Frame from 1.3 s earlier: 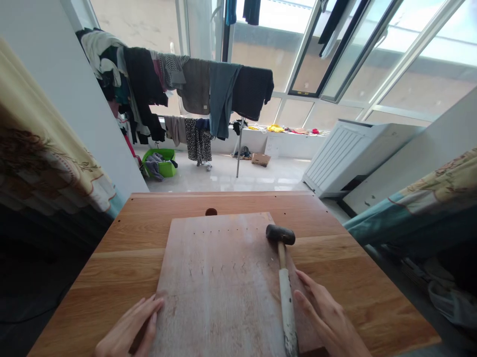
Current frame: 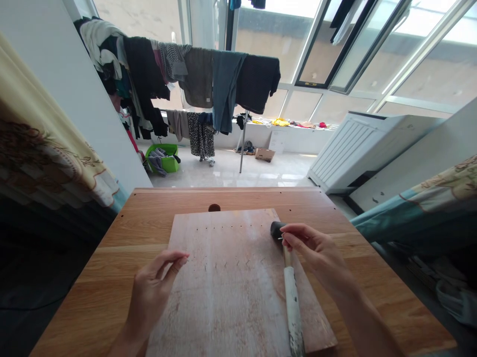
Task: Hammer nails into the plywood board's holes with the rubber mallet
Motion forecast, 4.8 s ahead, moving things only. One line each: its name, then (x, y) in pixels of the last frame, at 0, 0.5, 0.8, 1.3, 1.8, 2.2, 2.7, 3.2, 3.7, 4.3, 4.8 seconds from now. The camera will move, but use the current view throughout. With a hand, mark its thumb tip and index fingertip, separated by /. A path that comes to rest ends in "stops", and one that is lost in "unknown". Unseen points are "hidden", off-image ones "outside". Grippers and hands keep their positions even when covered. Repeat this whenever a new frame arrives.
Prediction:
steel nail: (206, 267) (206, 267) (207, 266) (207, 266) (185, 258) hidden hidden hidden hidden hidden hidden
left hand: (186, 260)/(184, 258) (197, 267)/(194, 263) (206, 267)/(211, 270) (206, 267)/(205, 274) (192, 244)/(187, 251) (215, 269)/(216, 265) (217, 264)/(220, 270) (218, 265)/(219, 271) (218, 263)/(219, 271) (219, 264)/(219, 272) (206, 237)/(199, 253)
right hand: (286, 235)/(282, 233) (269, 259)/(269, 258) (261, 257)/(262, 267) (262, 253)/(267, 265) (271, 245)/(276, 257) (248, 268)/(246, 260) (248, 257)/(249, 266) (251, 254)/(249, 261) (238, 262)/(234, 272) (243, 256)/(246, 266) (229, 268)/(234, 268)

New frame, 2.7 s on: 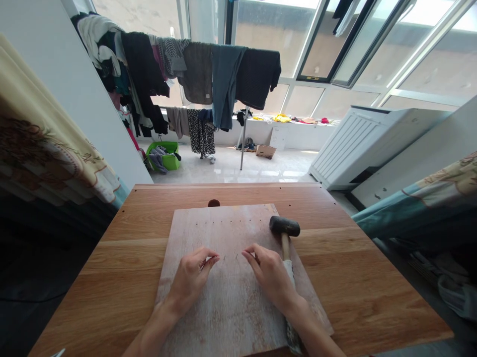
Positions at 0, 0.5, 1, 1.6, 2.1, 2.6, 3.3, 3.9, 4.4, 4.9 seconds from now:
bunch of steel nails: hidden hidden hidden hidden hidden (187, 266) (192, 283) hidden hidden (198, 247)
left hand: (216, 257)/(218, 263) (216, 258)/(217, 264) (216, 257)/(217, 264) (218, 257)/(217, 265) (204, 230)/(196, 246) (191, 257)/(191, 258) (190, 265)/(194, 262) (203, 277)/(206, 284) (214, 241)/(215, 245) (155, 301)/(157, 289)
right hand: (245, 250)/(247, 259) (248, 247)/(246, 254) (236, 256)/(233, 265) (240, 249)/(244, 259) (227, 261)/(232, 261) (222, 261)/(225, 258) (225, 248)/(233, 265) (174, 319)/(180, 299) (269, 304)/(261, 293) (301, 290)/(297, 275)

